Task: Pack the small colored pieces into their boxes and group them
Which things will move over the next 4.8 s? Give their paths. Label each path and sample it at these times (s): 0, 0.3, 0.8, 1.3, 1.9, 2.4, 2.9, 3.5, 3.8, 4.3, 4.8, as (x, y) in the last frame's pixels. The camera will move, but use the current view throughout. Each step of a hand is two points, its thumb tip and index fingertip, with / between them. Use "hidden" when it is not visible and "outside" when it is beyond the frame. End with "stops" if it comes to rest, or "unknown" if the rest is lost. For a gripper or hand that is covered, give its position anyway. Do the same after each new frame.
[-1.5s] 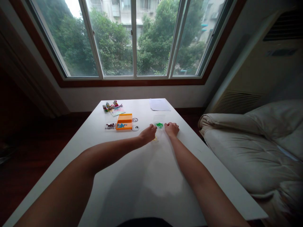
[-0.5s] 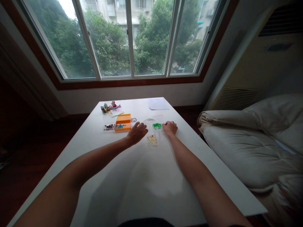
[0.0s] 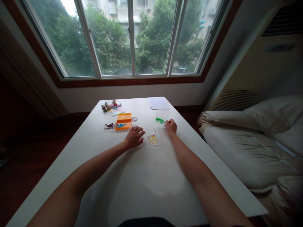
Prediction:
clear hinged box with yellow and mixed beads: (153, 140) (154, 138) (155, 137) (153, 134) (146, 135) (145, 136) (147, 136) (146, 132) (146, 132) (133, 138) (127, 139)
clear hinged box for green beads: (161, 119) (163, 119) (166, 120) (157, 123) (146, 131) (139, 131) (158, 122) stops
left hand: (143, 139)/(145, 135) (149, 140)/(150, 139) (156, 141)/(153, 141) (155, 139)/(151, 137) (149, 136)/(146, 130) (149, 137)/(145, 129) (150, 138)/(146, 129) (147, 134)/(145, 131) (145, 138)/(146, 132) (130, 146)/(133, 137) (122, 143)/(126, 139)

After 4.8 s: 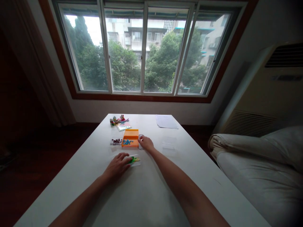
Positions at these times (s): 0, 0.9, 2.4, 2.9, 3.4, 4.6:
orange plastic box with hinged lid: (131, 139) hidden (134, 146) (131, 152) (147, 143) (148, 139)
clear hinged box with yellow and mixed beads: (134, 160) (132, 157) (136, 156) (137, 158) (138, 159) (140, 158)
left hand: (129, 165)/(133, 160) (128, 161)/(131, 157) (134, 161)/(135, 149) unknown

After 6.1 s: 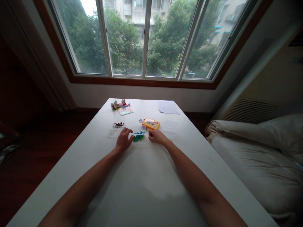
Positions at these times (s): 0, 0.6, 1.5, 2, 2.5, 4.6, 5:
clear hinged box with yellow and mixed beads: (139, 137) (138, 140) (135, 144) (139, 140) (137, 138) (141, 139) (140, 140)
clear box for dark beads: (119, 125) (119, 125) (119, 125) (119, 125) (119, 127) (137, 134) (137, 137)
left hand: (133, 135)/(133, 133) (137, 133)/(136, 132) (132, 133)/(132, 129) (120, 127)/(122, 125) (120, 131)/(121, 127) (139, 139)/(139, 133) (139, 139)/(137, 134)
right hand: (150, 137)/(150, 137) (143, 132)/(142, 133) (142, 132)/(141, 131) (146, 132)/(146, 134) (147, 131)/(147, 129) (143, 133)/(142, 133) (142, 134)/(139, 133)

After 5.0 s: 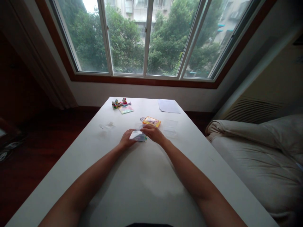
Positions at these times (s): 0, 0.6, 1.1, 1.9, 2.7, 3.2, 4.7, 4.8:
clear box for dark beads: (138, 135) (139, 135) (146, 125) (141, 133) (123, 124) (116, 123) (124, 131) (124, 131)
left hand: (139, 137)/(138, 132) (139, 137)/(137, 131) (136, 135)/(134, 130) (141, 136)/(136, 121) (126, 122)/(124, 122) (120, 123)/(118, 121) (110, 126)/(109, 125) (111, 124)/(109, 124)
right hand: (143, 132)/(140, 131) (144, 133)/(140, 131) (148, 128)/(145, 124) (143, 131)/(141, 132) (168, 121)/(166, 118) (169, 123)/(169, 122) (168, 128)/(166, 123) (168, 127)/(166, 123)

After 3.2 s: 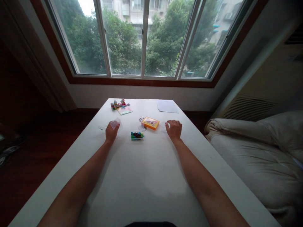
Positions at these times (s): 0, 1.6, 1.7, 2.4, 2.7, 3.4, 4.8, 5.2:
clear box for dark beads: (115, 125) (123, 133) (123, 133) (123, 133) (123, 133) (123, 133) (124, 131) (127, 130)
small clear plastic box: (106, 127) (106, 126) (107, 126) (110, 126) (112, 126) (116, 126) (124, 129) (127, 128)
left hand: (119, 124)/(117, 122) (110, 127)/(108, 127) (110, 126)/(109, 126) (106, 124)/(107, 124) unknown
right hand: (168, 124)/(168, 122) (167, 128)/(164, 123) (167, 128)/(165, 123) (167, 127)/(166, 125) (166, 126)/(166, 124) (166, 127)/(166, 125) (163, 127)/(165, 125) (162, 127)/(164, 124)

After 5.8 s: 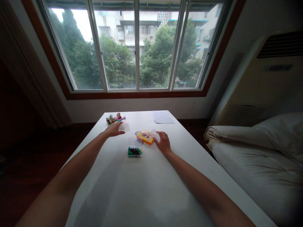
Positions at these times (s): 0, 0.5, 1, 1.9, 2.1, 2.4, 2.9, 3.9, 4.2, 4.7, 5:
orange plastic box with hinged lid: (146, 137) (145, 137) (147, 138) (124, 140) (116, 140) (114, 141) (115, 142) (113, 142) (110, 143) stops
clear hinged box with yellow and mixed beads: (134, 152) (134, 152) (134, 152) (134, 152) (134, 152) (134, 152) (130, 153) (128, 142) (124, 143) (129, 147) (124, 148)
clear hinged box for green beads: (155, 136) (151, 134) (152, 135) (127, 137) (121, 137) (120, 138) (119, 138) (117, 139) (113, 141) stops
clear box for dark beads: (125, 128) (144, 130) (144, 134) (119, 138) (112, 139) (110, 139) (110, 139) (108, 140) (103, 141) stops
small clear plastic box: (124, 126) (143, 128) (143, 131) (119, 135) (113, 135) (110, 136) (110, 137) (107, 137) (102, 138) stops
left hand: (124, 133)/(123, 123) (146, 133)/(141, 124) (148, 129)/(141, 126) (119, 135)/(118, 132) (114, 137)/(112, 133) (111, 137)/(108, 131) (113, 142)/(106, 131) (111, 143)/(103, 134) (106, 142)/(97, 134) stops
right hand: (156, 138)/(157, 132) (150, 134)/(154, 131) (156, 134)/(156, 133) (134, 133)/(131, 135) (130, 131)/(126, 136) (130, 132)/(126, 137) (134, 144)/(133, 144) (132, 138)/(131, 137) (127, 138)/(126, 138) (134, 140)/(133, 140) (129, 141)/(128, 142)

